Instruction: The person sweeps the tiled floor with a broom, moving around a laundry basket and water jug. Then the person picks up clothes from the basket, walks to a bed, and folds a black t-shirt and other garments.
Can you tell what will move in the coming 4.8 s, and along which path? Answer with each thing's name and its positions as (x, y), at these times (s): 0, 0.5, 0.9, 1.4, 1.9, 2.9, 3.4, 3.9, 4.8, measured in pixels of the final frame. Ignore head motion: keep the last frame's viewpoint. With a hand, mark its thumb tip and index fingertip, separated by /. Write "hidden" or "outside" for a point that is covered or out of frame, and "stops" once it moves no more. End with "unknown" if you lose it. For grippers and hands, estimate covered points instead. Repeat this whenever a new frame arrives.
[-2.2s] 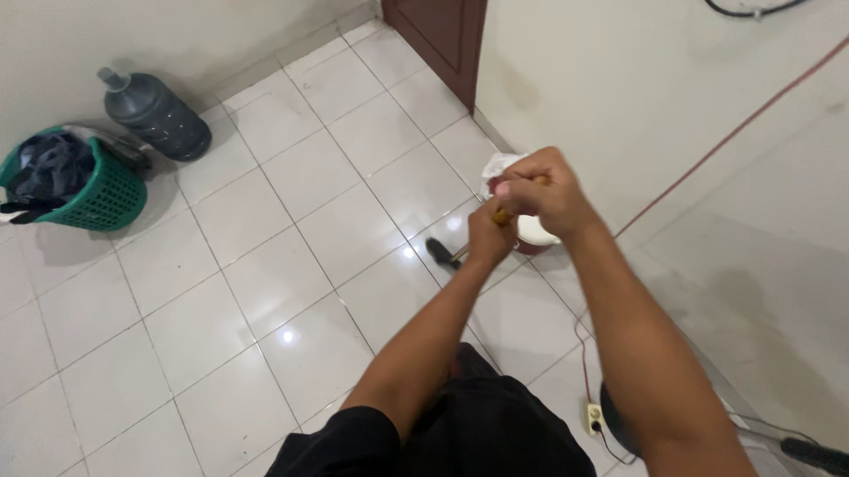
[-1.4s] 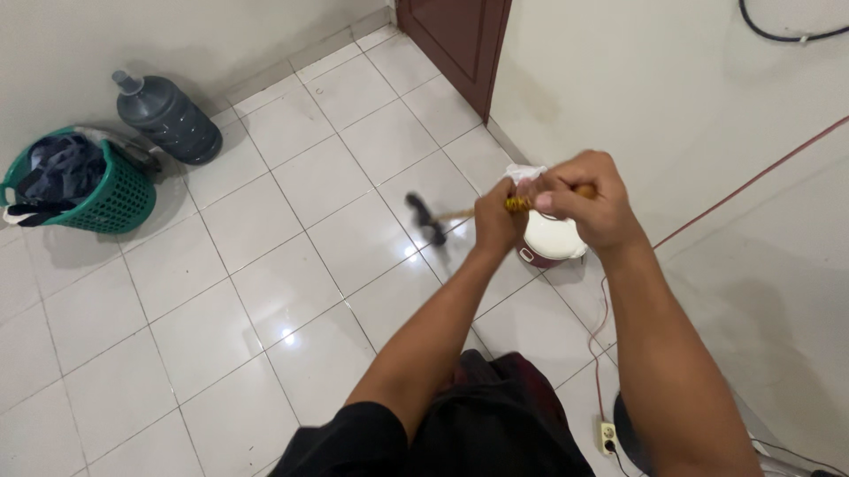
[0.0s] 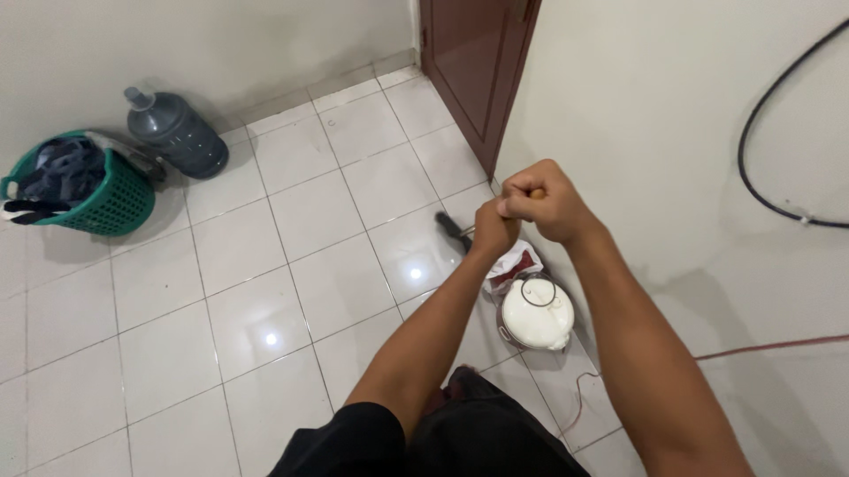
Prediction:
broom with yellow handle and black bristles: (467, 232) (456, 250) (416, 279) (339, 375) outside outside outside outside outside
left hand: (516, 206)/(520, 207) (502, 222)/(504, 225) (481, 226)/(475, 233) (426, 324)/(423, 331) (312, 411)/(299, 418) outside outside outside outside
right hand: (509, 208)/(543, 208) (493, 215)/(517, 218) (458, 207)/(500, 209) (370, 330)/(408, 345) (225, 425)/(254, 413) outside outside outside outside

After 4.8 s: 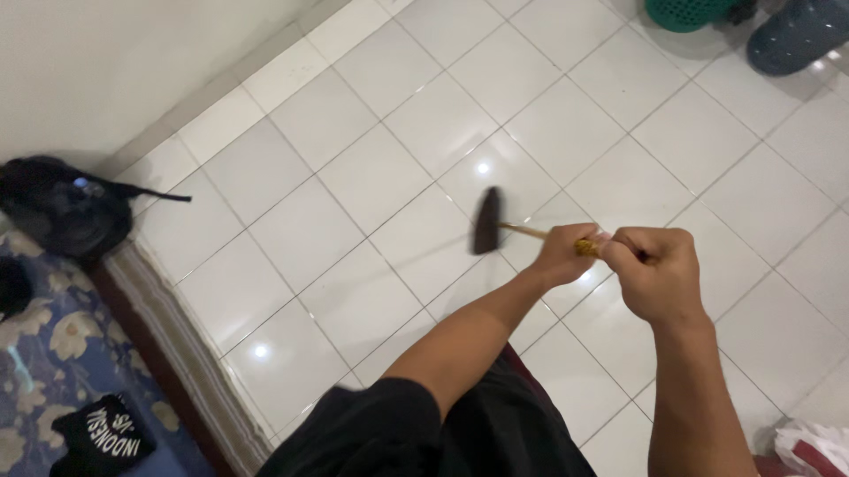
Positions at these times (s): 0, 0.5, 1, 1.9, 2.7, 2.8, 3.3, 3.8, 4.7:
broom with yellow handle and black bristles: (532, 232) (533, 189) (477, 194) (380, 106) (410, 23) (382, 27) (457, 55) outside outside
left hand: (604, 242)/(584, 251) (623, 206)/(617, 207) (547, 207)/(531, 214) (454, 127)/(446, 131) (505, 46)/(498, 46) (471, 53)/(460, 52) (536, 86)/(524, 85) outside outside
right hand: (611, 245)/(631, 277) (728, 185)/(733, 226) (571, 202)/(576, 222) (456, 87)/(456, 106) outside outside outside/(517, 15) outside outside

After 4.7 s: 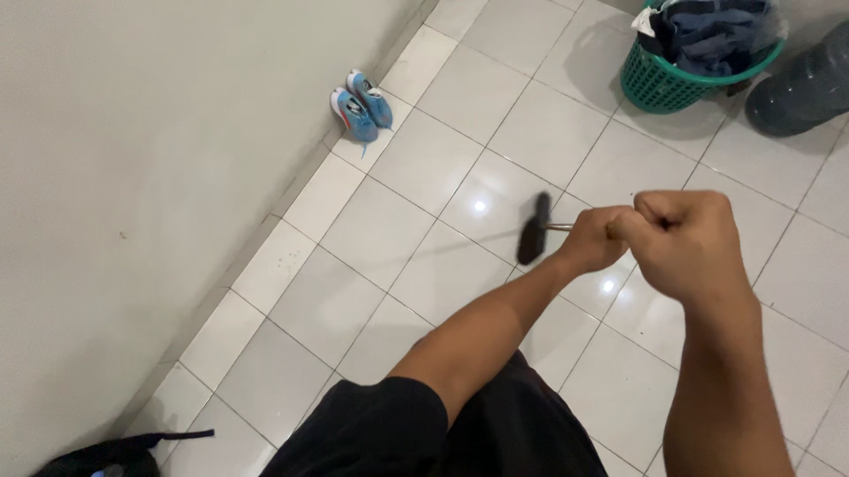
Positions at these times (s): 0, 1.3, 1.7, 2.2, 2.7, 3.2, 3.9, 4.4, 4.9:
broom with yellow handle and black bristles: (561, 227) (438, 128) (370, 118) (471, 113) (448, 45) (408, 33) outside outside outside
left hand: (636, 233)/(631, 230) (525, 148)/(511, 151) (446, 150)/(437, 147) (548, 149)/(541, 151) (525, 95)/(519, 91) (460, 77)/(448, 82) (531, 12)/(525, 10) (494, 51)/(493, 52) (522, 36)/(494, 38)
right hand: (628, 216)/(663, 252) (473, 94)/(475, 118) (450, 101)/(444, 115) (511, 78)/(518, 98) (526, 19)/(524, 47) (444, 30)/(440, 43) outside outside outside

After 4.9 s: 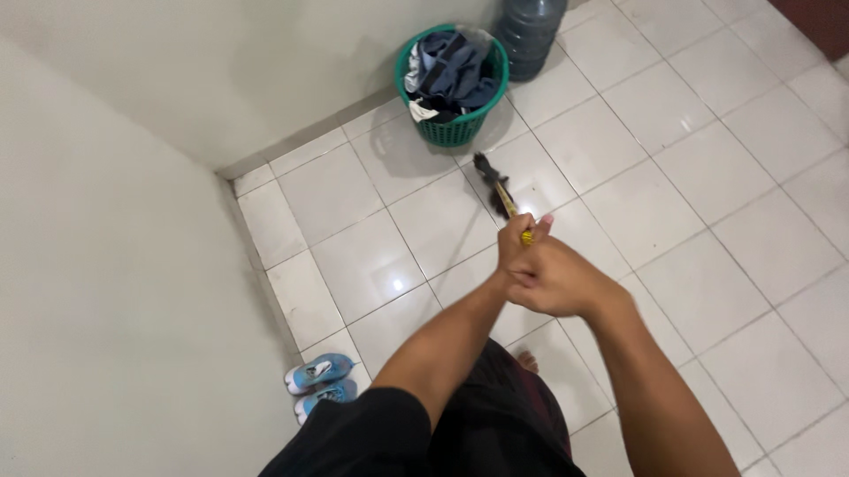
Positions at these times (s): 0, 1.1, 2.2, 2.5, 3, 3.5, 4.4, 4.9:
broom with yellow handle and black bristles: (508, 204) (726, 368) outside outside outside outside outside outside
left hand: (551, 217)/(524, 236) (804, 404)/(770, 411) outside outside outside outside outside outside
right hand: (518, 289)/(545, 285) outside outside outside outside outside outside outside

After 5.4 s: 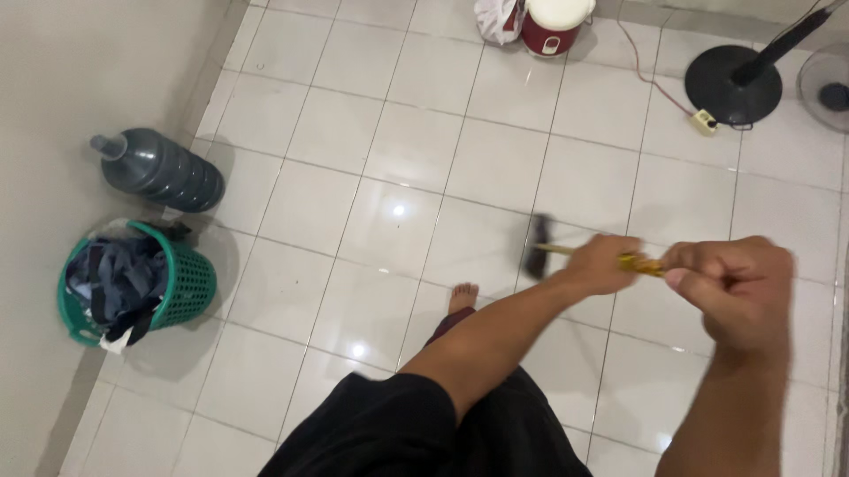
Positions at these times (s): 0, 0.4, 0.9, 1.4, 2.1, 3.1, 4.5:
broom with yellow handle and black bristles: (561, 249) (498, 187) (500, 146) (478, 82) (487, 28) outside outside
left hand: (639, 269)/(639, 262) (580, 216)/(581, 211) (571, 167)/(573, 155) (574, 112)/(565, 104) (541, 66)/(540, 62) outside outside
right hand: (678, 271)/(728, 300) (670, 229)/(710, 251) (584, 125)/(628, 128) (636, 90)/(665, 106) outside outside outside

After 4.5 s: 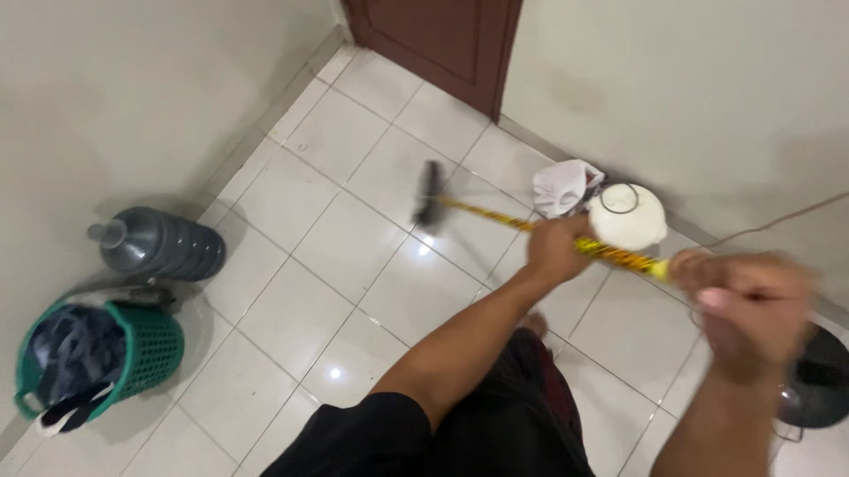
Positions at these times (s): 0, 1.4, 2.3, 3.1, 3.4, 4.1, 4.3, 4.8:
broom with yellow handle and black bristles: (511, 221) (576, 148) (508, 116) (488, 86) (431, 66) (456, 54) (462, 124) (421, 61)
left hand: (597, 246)/(588, 236) (629, 160)/(628, 154) (568, 120)/(564, 116) (545, 86)/(537, 84) (483, 68)/(472, 82) (441, 26)/(433, 18) (423, 107)/(428, 113) (406, 39)/(409, 43)
right hand: (707, 296)/(748, 323) (731, 104)/(781, 118) (606, 51)/(654, 48) (536, 17)/(583, 9) (506, 23)/(542, 21) outside (397, 11)/(415, 2) outside

